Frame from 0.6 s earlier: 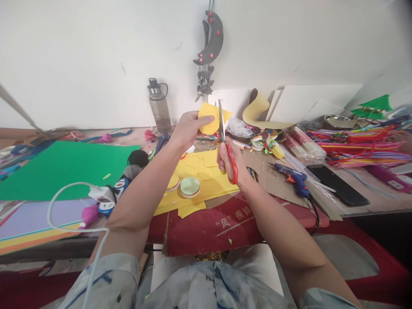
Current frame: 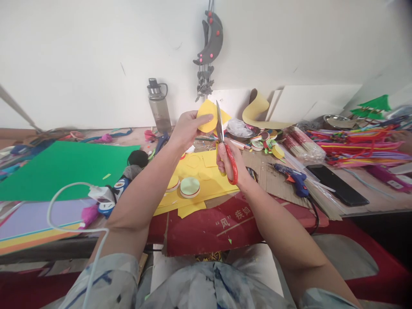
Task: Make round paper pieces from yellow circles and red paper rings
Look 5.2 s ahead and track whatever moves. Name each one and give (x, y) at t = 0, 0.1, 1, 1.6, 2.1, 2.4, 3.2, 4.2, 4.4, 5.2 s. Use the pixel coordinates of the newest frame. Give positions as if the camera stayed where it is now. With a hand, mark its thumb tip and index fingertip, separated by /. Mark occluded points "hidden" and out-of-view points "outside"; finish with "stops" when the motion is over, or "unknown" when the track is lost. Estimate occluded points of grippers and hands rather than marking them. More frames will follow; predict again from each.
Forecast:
yellow paper circle: (207, 117) (207, 117) (209, 118) (206, 117) (206, 117) (208, 119) (204, 122) stops
left hand: (218, 114)/(212, 119) (218, 113)/(212, 119) (219, 116)/(213, 122) (219, 116)/(211, 123) (219, 114)/(211, 121) (220, 118)/(213, 124) (219, 122)/(208, 126) (215, 122)/(207, 126) (214, 124)/(207, 127) (213, 127)/(209, 127)

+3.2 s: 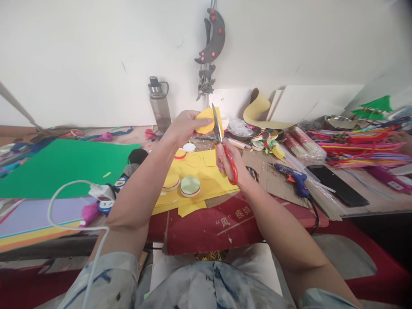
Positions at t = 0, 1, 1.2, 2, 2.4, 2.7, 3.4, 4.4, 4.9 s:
left hand: (220, 121)/(209, 125) (216, 121)/(208, 125) (215, 123)/(208, 126) (214, 126)/(209, 126) (213, 127)/(209, 126) (218, 123)/(209, 125) (220, 123)/(212, 124) (218, 124)/(208, 127) (218, 119)/(209, 123)

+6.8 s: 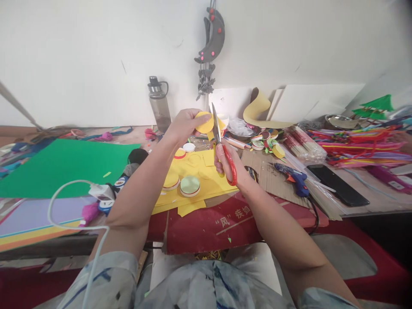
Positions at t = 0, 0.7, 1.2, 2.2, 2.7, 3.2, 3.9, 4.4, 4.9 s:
red-handled scissors: hidden (222, 144) (222, 144) (220, 144) (219, 146) (226, 144) (232, 140) stops
yellow paper circle: (205, 123) (207, 124) (206, 125) (203, 125) (201, 126) (202, 132) (207, 171) stops
left hand: (215, 116)/(207, 123) (219, 121)/(209, 126) (217, 120)/(208, 125) (213, 120)/(206, 126) (208, 123)/(203, 128) (207, 131)/(203, 135) (207, 169)/(205, 167) (204, 160)/(204, 153) (202, 154)/(202, 154)

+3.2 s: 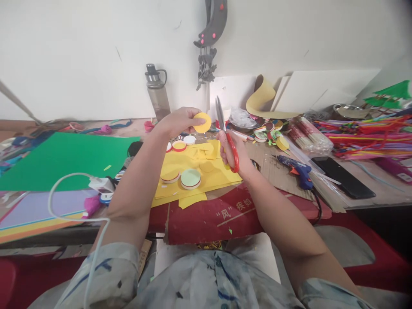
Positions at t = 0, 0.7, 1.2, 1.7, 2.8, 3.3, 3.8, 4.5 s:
red-handled scissors: (227, 135) (233, 131) (233, 130) (232, 130) (232, 131) (229, 131) (229, 132) (242, 126)
yellow paper circle: (202, 123) (208, 164) (209, 167) stops
yellow paper offcut with round hole: (205, 152) (205, 152) (207, 151) (204, 152) (196, 155) (195, 155) (195, 156) (231, 171)
left hand: (208, 122)/(203, 126) (207, 162)/(206, 159) (204, 153)/(205, 146) (202, 146)/(203, 147) (191, 149)/(193, 148) (193, 149)/(196, 148) (193, 150)/(195, 149) (218, 169)/(223, 172)
right hand: (215, 130)/(220, 142) (223, 119)/(223, 134) (223, 120)/(224, 134) (220, 122)/(225, 136) (220, 124)/(224, 137) (217, 126)/(223, 138) (217, 127)/(223, 139) (236, 116)/(235, 131)

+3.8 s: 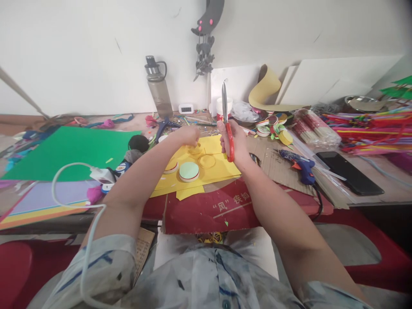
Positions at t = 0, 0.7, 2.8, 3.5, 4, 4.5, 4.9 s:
red-handled scissors: (227, 124) (241, 118) hidden (236, 122) (234, 127) stops
yellow paper offcut with round hole: (195, 150) (229, 164) (223, 237) hidden hidden hidden hidden
yellow paper square: hidden hidden hidden (206, 150) (214, 121) (213, 126) (214, 120)
left hand: (193, 144)/(195, 143) (216, 163)/(221, 166) (221, 198)/(231, 210) (210, 151)/(209, 140) (210, 121)/(204, 122) (205, 134)/(201, 118) (205, 119)/(208, 121)
right hand: (215, 119)/(222, 132) (234, 107)/(234, 123) unknown

